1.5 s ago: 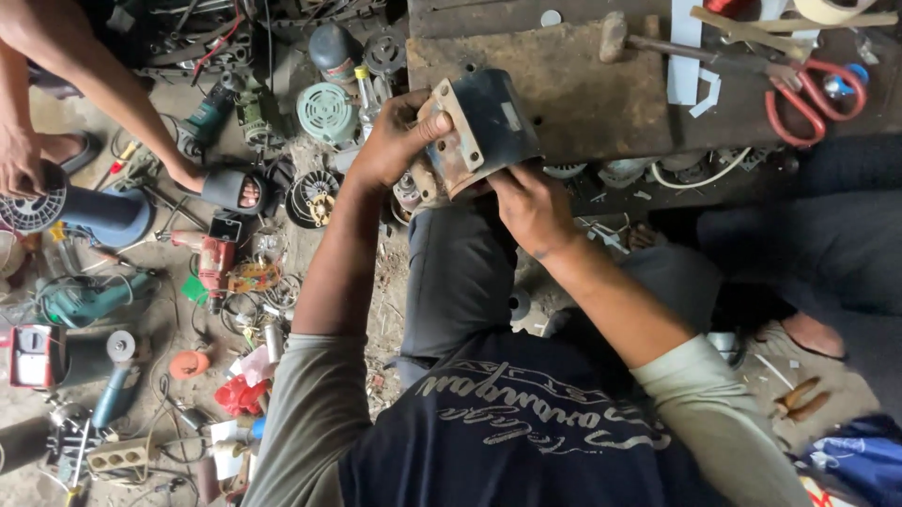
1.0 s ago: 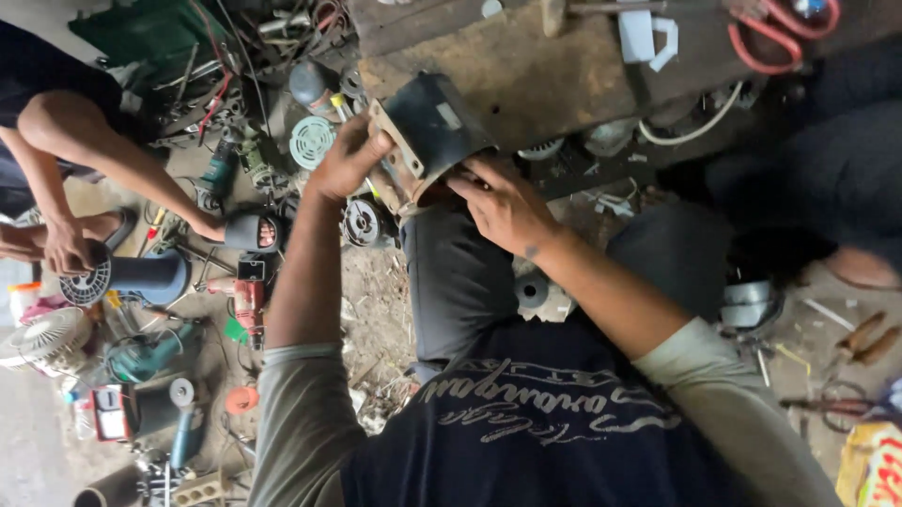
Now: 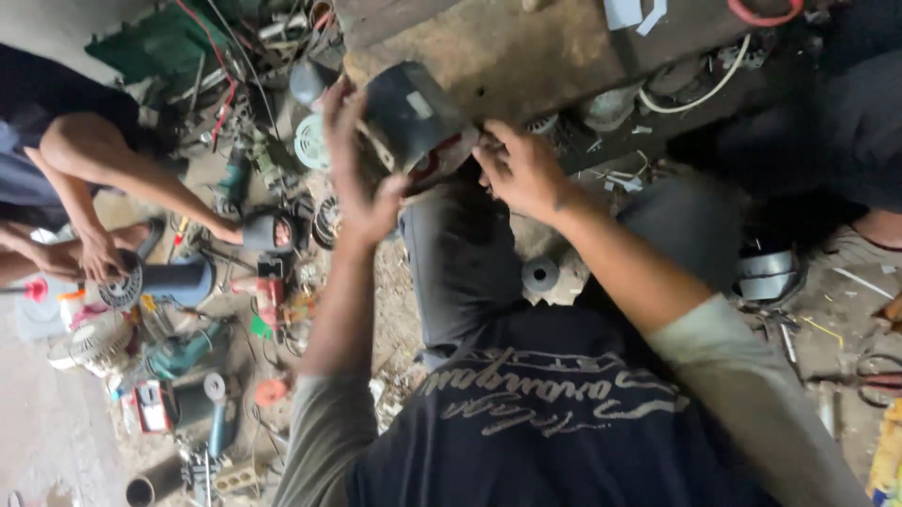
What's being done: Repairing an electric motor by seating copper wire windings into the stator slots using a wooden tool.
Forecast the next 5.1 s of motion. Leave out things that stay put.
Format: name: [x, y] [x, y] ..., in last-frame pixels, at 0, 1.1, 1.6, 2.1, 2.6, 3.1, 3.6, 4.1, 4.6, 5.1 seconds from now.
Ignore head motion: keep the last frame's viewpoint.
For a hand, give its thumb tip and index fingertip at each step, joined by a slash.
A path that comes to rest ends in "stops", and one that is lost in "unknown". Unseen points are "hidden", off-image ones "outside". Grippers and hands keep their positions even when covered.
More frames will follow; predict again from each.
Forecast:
grey motor stator housing with copper windings: [417, 124] [411, 113] [415, 76] [410, 94] [410, 84] [417, 88] [422, 92] stops
left hand: [403, 153]/[366, 89] [373, 135]/[365, 95] [387, 141]/[364, 108] [404, 141]/[407, 140] [425, 147]/[421, 131] [432, 152]/[426, 133] [425, 150]/[422, 142] [412, 158]/[426, 137] [430, 158]/[420, 151] [437, 161]/[422, 144]
right hand: [485, 148]/[481, 133] [491, 200]/[481, 195] [429, 134]/[433, 125] [435, 150]/[441, 140] [467, 138]/[445, 128] [466, 140]/[454, 129] [433, 146]/[448, 144] [436, 147]/[449, 142] [446, 149]/[452, 142] [437, 153]/[452, 143]

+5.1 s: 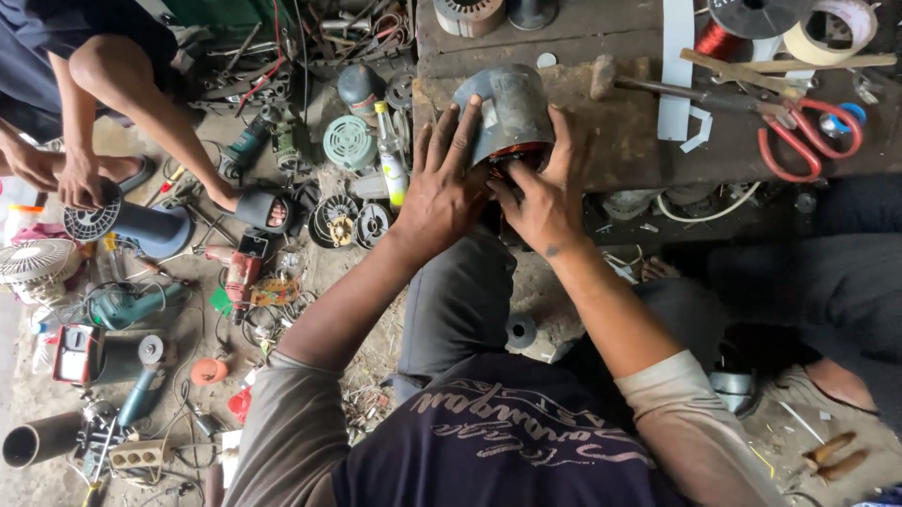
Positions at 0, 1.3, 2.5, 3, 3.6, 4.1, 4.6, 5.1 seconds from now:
grey motor stator housing with copper windings: [505, 118] [506, 127] [528, 92] [516, 108] [531, 89] [529, 89] [511, 101] [517, 98]
left hand: [492, 183]/[484, 164] [515, 86]/[511, 51] [513, 148]/[526, 114] [508, 141]/[515, 110] [523, 153]/[526, 92] [523, 154]/[520, 96] [509, 160]/[514, 123] [508, 156]/[516, 126]
right hand: [491, 178]/[509, 173] [527, 163]/[518, 159] [571, 137]/[562, 118] unknown

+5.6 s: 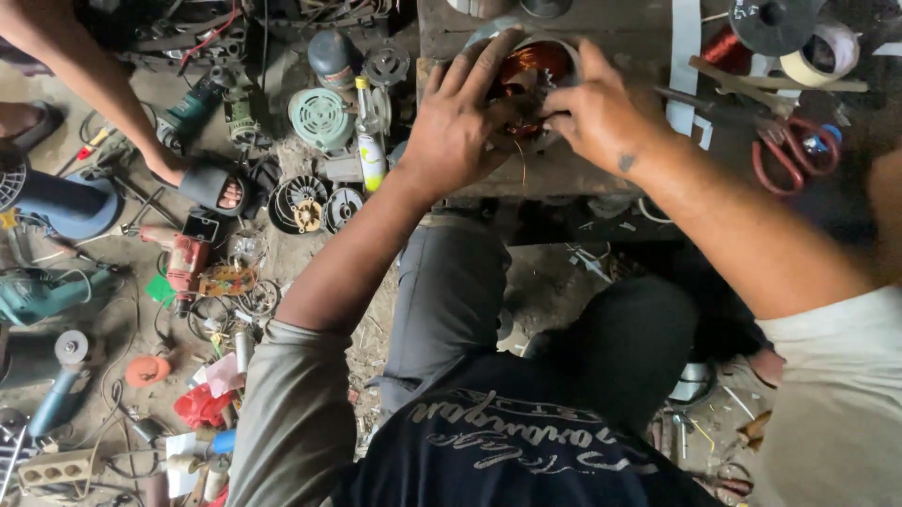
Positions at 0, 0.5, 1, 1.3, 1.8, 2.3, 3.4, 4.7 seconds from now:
grey motor stator housing with copper windings: [524, 82] [529, 80] [526, 73] [521, 76] [528, 82] [522, 87] [535, 86] [541, 99]
left hand: [507, 140]/[524, 100] [509, 143]/[527, 101] [502, 131]/[518, 85] [506, 125]/[511, 95] [507, 142]/[524, 101] [506, 133]/[512, 95] [507, 103]/[502, 36] [518, 157]/[523, 137]
right hand: [559, 125]/[548, 112] [529, 133]/[544, 123] [543, 130]/[553, 117] [515, 126]/[527, 117] [531, 139]/[553, 126] [548, 129]/[564, 139] [561, 89]/[584, 44] [558, 143]/[557, 137]

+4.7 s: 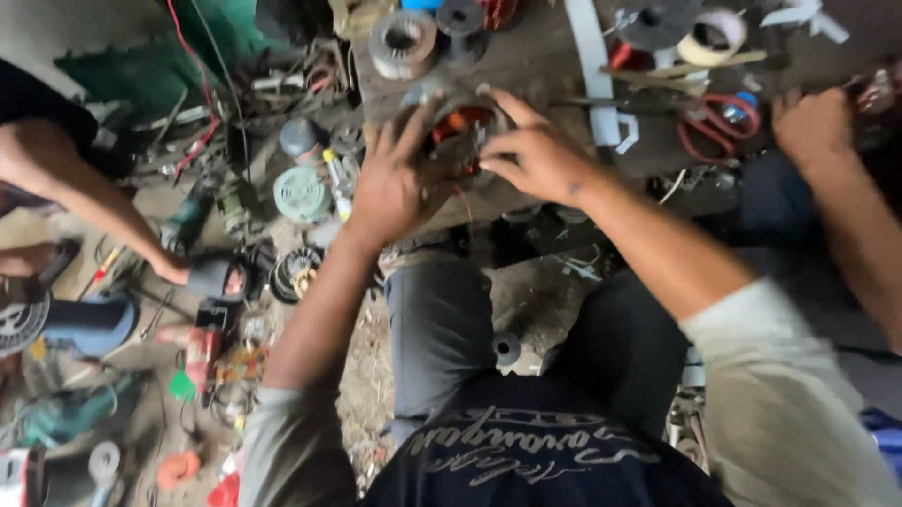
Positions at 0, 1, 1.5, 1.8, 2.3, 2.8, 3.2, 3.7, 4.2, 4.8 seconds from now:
grey motor stator housing with copper windings: [461, 135] [463, 145] [469, 142] [468, 150] [457, 148] [454, 151] [458, 154] [464, 154] [468, 144] [473, 146]
small mallet: [603, 103] [522, 241] [499, 221] [504, 216] [492, 227] [475, 232] [494, 219] [586, 140] stops
left hand: [452, 187]/[453, 169] [468, 167]/[455, 134] [462, 168]/[461, 129] [452, 166]/[466, 139] [435, 180]/[443, 145] [428, 182]/[441, 148] [430, 182]/[447, 150] [441, 171]/[455, 139] [458, 166]/[466, 132] [456, 164]/[470, 133]
right hand: [489, 168]/[487, 163] [528, 269]/[537, 238] [514, 248]/[505, 218] [517, 244]/[509, 216] [507, 262]/[503, 229] [487, 262]/[481, 230] [524, 243]/[505, 219] [497, 218]/[481, 196] [475, 200]/[464, 191] [462, 207]/[459, 190]

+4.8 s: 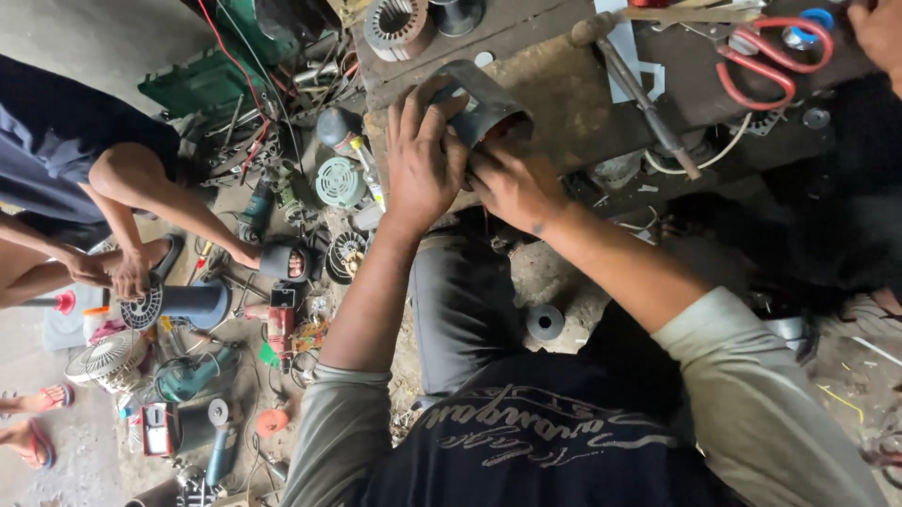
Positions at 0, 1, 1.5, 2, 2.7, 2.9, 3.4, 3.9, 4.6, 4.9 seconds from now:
grey motor stator housing with copper windings: [476, 113] [464, 119] [453, 136] [480, 124] [436, 136] [438, 138] [425, 126] stops
left hand: [453, 136]/[462, 101] [432, 158]/[433, 121] [387, 161]/[353, 138] [526, 327]/[541, 330] [460, 208]/[451, 192] [469, 191]/[459, 173] [451, 207]/[434, 151] [430, 177]/[437, 142] [433, 179]/[421, 161] [429, 181]/[423, 159]
right hand: [479, 179]/[473, 162] [491, 175]/[483, 170] [527, 115]/[511, 81] [511, 154]/[530, 116] [488, 174]/[474, 157] [474, 177]/[455, 162] [464, 168]/[459, 156] [471, 151]/[462, 149] [450, 147]/[472, 150] [452, 150]/[449, 142]

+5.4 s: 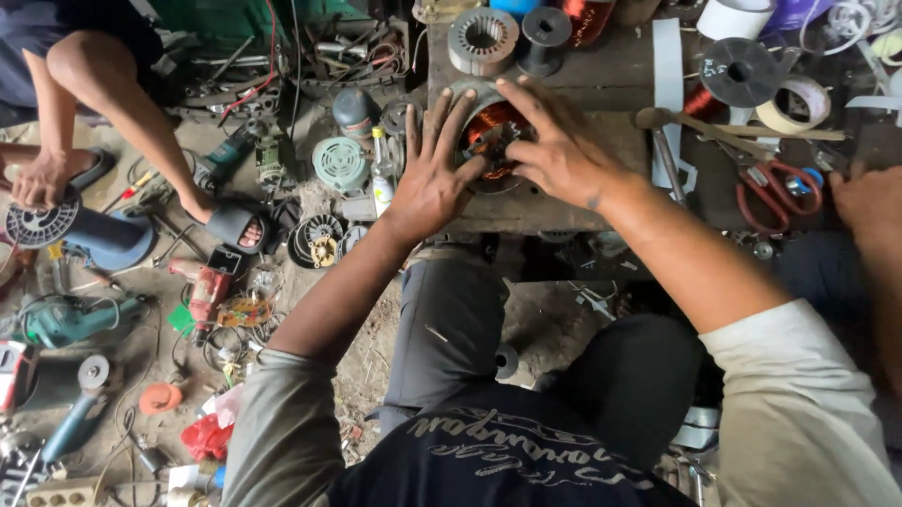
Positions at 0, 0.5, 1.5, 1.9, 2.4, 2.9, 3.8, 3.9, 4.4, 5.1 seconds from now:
grey motor stator housing with copper windings: [493, 135] [492, 129] [500, 131] [494, 133] [495, 129] [495, 129] [506, 159] [500, 151] [514, 152] [518, 149]
small mallet: [669, 166] [669, 166] [669, 166] [669, 166] [669, 166] [669, 166] [635, 221] [594, 233] [564, 208] [561, 209]
left hand: [472, 175]/[476, 166] [489, 168]/[497, 142] [487, 176]/[499, 157] [486, 179]/[495, 158] [488, 173]/[493, 144] [495, 170]/[501, 143] [522, 153]/[523, 140] [513, 123]/[503, 141] [510, 110]/[527, 110] [509, 103]/[530, 100]
right hand: [518, 171]/[523, 163] [502, 170]/[509, 154] [530, 164]/[528, 156] [527, 167]/[534, 165] [498, 164]/[510, 162] [508, 174]/[521, 154] [624, 244]/[634, 212] [591, 258]/[588, 229] [584, 237]/[556, 205] [535, 249]/[546, 216]

